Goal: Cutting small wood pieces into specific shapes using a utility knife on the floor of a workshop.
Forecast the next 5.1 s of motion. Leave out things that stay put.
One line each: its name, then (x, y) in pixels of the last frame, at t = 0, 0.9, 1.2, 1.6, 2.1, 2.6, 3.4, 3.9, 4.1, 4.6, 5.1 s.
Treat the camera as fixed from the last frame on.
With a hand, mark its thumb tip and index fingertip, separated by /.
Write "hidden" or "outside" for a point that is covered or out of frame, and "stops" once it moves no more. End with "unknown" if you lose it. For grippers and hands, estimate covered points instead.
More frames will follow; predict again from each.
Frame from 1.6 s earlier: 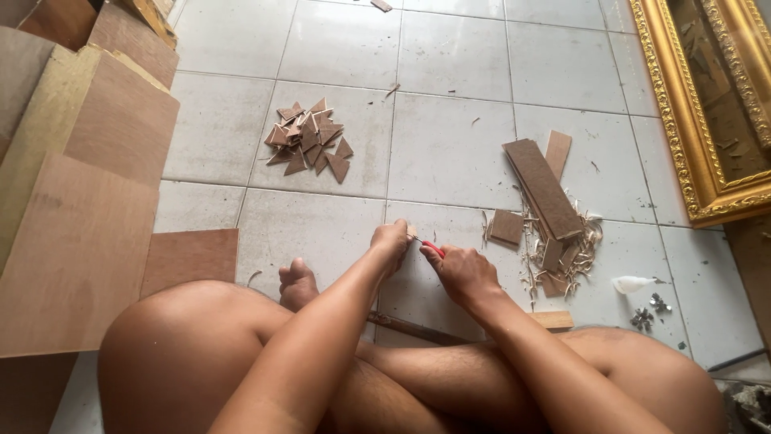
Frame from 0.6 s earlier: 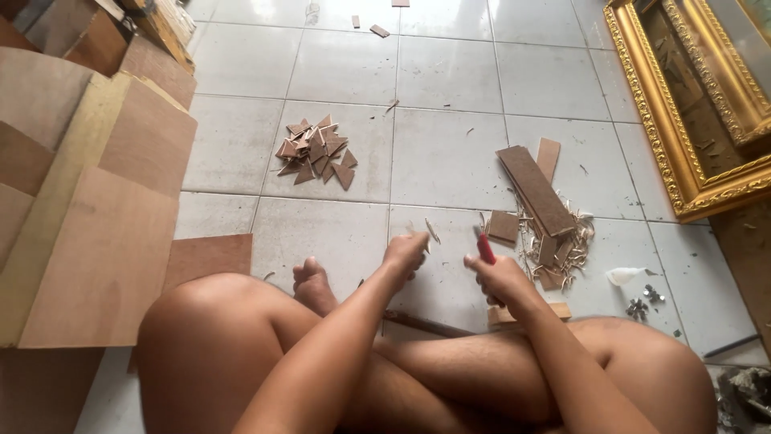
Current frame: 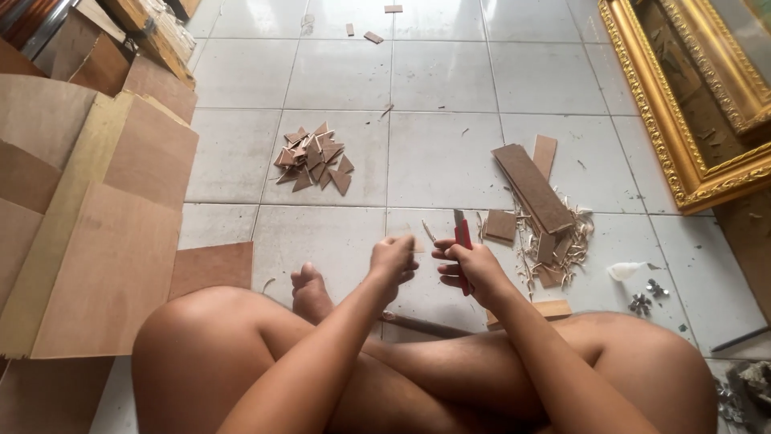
red utility knife: (463, 241) (469, 235) (496, 241) (448, 244) (450, 247) (439, 259) (438, 260) (438, 253) (438, 251) (439, 247) (462, 232)
small triangular plywood piece: (414, 246) (409, 225) (414, 232) (424, 245) (412, 239) (418, 245) (420, 248) (421, 249) (419, 247) (421, 247) (438, 244)
left hand: (413, 247)/(412, 247) (394, 216)/(410, 234) (406, 219)/(418, 242) (426, 246)/(423, 256) (402, 235)/(411, 251) (411, 242)/(418, 255) (412, 249)/(422, 260) (413, 247)/(424, 258) (413, 245)/(422, 256) (416, 246)/(423, 260) (430, 231)/(429, 261)
right hand: (446, 254)/(436, 246) (466, 218)/(468, 209) (485, 225)/(487, 220) (429, 244)/(427, 255) (453, 259)/(449, 257) (433, 251)/(451, 279) (433, 253)/(453, 280) (432, 247)/(454, 270) (433, 242)/(453, 266) (435, 242)/(456, 263) (442, 236)/(445, 246)

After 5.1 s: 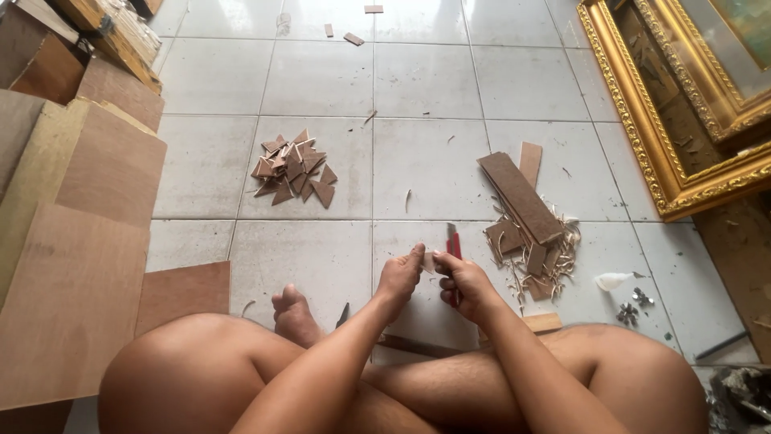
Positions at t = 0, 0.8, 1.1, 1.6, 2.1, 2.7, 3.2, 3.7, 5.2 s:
red utility knife: (453, 247) (362, 160) (448, 193) (508, 226) (509, 230) (507, 223) (434, 239) (497, 249) (429, 234)
small triangular plywood piece: (429, 260) (307, 167) hidden hidden hidden hidden hidden hidden hidden
brown plywood square: (505, 235) (505, 235) (505, 235) (505, 235) (499, 235) (500, 232) (392, 227) (406, 235) (417, 245)
left hand: (419, 245)/(419, 277) (364, 231)/(394, 251) (374, 226)/(405, 246) (370, 232)/(402, 253) (380, 229)/(410, 248) (395, 224)/(411, 246) (383, 227)/(383, 224) (395, 232)/(396, 231) (403, 257)/(406, 255)
right hand: (433, 252)/(436, 262) (345, 163)/(342, 174) (430, 203)/(433, 212) (497, 244)/(510, 231) (496, 243)/(516, 232) (487, 244)/(509, 226) (416, 249)/(411, 244) (487, 238)/(484, 228) (428, 240)/(432, 246)

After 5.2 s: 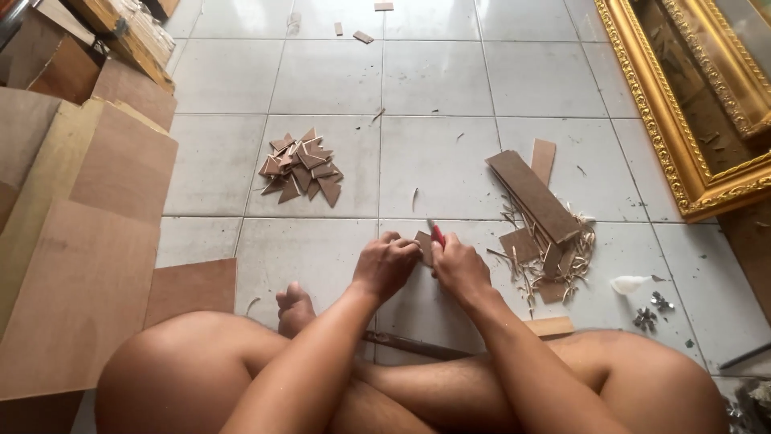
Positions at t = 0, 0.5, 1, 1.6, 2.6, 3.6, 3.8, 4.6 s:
red utility knife: (437, 236) (430, 238) (429, 238) (429, 239) (443, 273) (455, 221) (445, 229) (441, 235)
left hand: (410, 258)/(414, 257) (415, 256)/(411, 253) (421, 258)/(412, 253) (420, 257)/(412, 250) (421, 257)/(410, 250) (422, 260)/(431, 243) (431, 255)/(431, 249) (432, 251)/(422, 248)
right hand: (436, 243)/(440, 248) (434, 246)/(438, 250) (434, 246)/(439, 250) (435, 250)/(441, 254) (448, 283)/(457, 289) (457, 229)/(457, 234) (447, 239)/(452, 244) (443, 245)/(449, 249)

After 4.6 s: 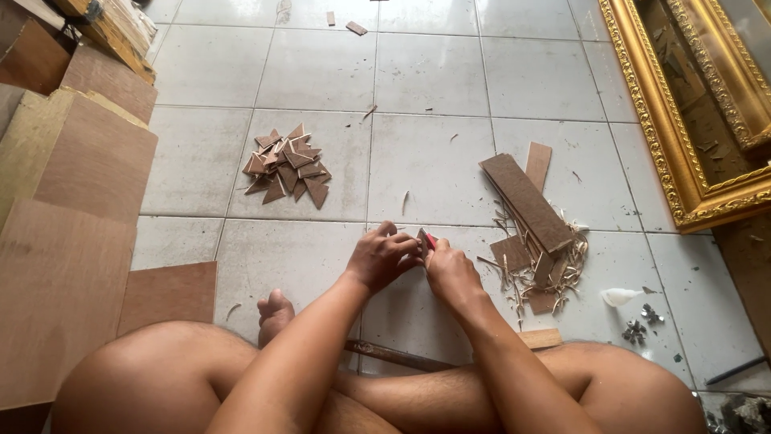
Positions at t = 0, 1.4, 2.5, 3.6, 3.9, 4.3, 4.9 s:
red utility knife: (430, 241) (441, 292) (470, 259) (448, 256) (433, 277) (422, 287) (422, 286)
brown plywood square: (423, 242) (427, 252) (415, 255) (413, 263) (398, 259) stops
left hand: (420, 259)/(410, 255) (417, 259)/(407, 255) (418, 270)/(415, 255) (406, 254)/(414, 268) (390, 256)/(399, 269) (393, 259)/(403, 270) (395, 259)/(405, 270)
right hand: (432, 253)/(438, 256) (447, 306)/(454, 309) (456, 281)/(463, 268) (436, 261)/(436, 265) (429, 283)/(434, 287) (413, 280)/(433, 311) (417, 281)/(434, 311)

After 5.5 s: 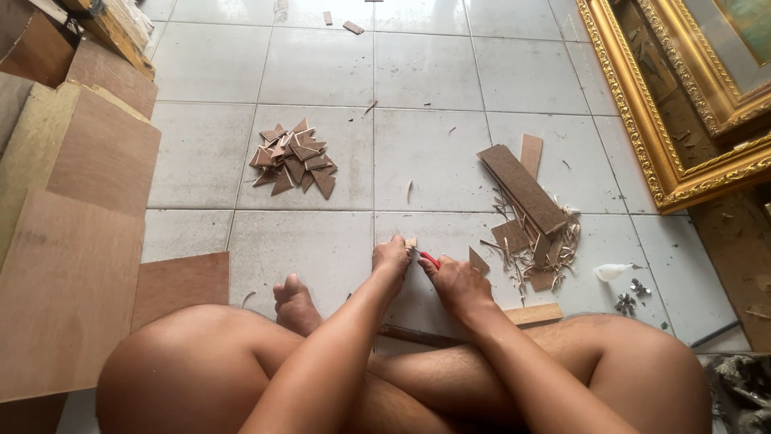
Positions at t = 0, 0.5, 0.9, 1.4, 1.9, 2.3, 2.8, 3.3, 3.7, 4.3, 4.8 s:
red utility knife: (429, 259) (425, 248) (446, 248) (464, 229) (483, 227) (463, 251) (454, 232) (432, 252) stops
brown plywood square: (410, 242) (408, 243) (417, 243) (421, 238) (396, 209) (388, 205) (421, 229) (409, 242) stops
left hand: (400, 245)/(411, 254) (402, 244)/(413, 253) (410, 241)/(416, 253) (436, 231)/(427, 251) (421, 202)/(412, 205) (399, 208)/(393, 216) (429, 232)/(422, 235) (403, 242)/(411, 251) stops
right hand: (422, 254)/(440, 278) (420, 243)/(442, 263) (443, 241)/(442, 273) (440, 238)/(449, 247) (466, 215)/(465, 227) (452, 226)/(448, 224) (430, 233)/(433, 244) (433, 242)/(438, 282) (433, 248)/(450, 289) (428, 244)/(446, 286) (425, 240)/(443, 280)

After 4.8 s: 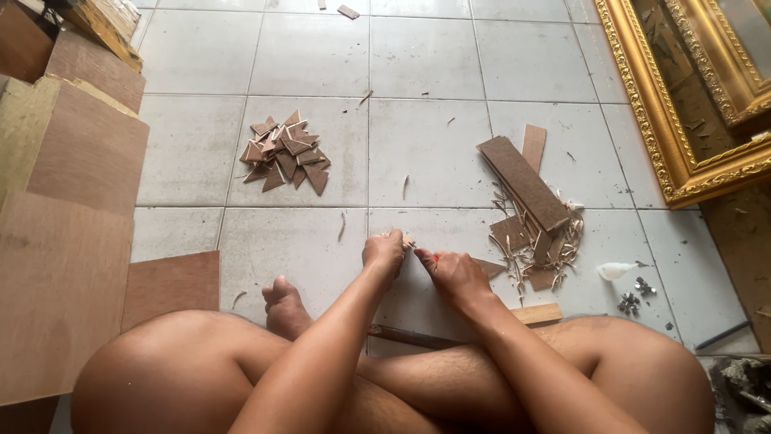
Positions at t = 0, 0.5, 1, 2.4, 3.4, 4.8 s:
red utility knife: (430, 257) (423, 248) (433, 235) (499, 225) (346, 174) (523, 251)
brown plywood square: (406, 241) (405, 242) (407, 239) (487, 204) hidden hidden
brown triangular plywood offcut: (489, 269) (489, 269) (489, 269) (489, 269) (489, 269) (521, 291)
left hand: (397, 238)/(408, 249) (398, 238)/(408, 248) (405, 239)/(414, 250) (456, 184)/(441, 179) (378, 285)/(365, 277) (402, 295)/(402, 284)
right hand: (419, 241)/(438, 281) (419, 238)/(435, 268) (435, 227)/(437, 263) (498, 203)/(492, 216) (330, 184)/(327, 194) (525, 283)/(525, 260)

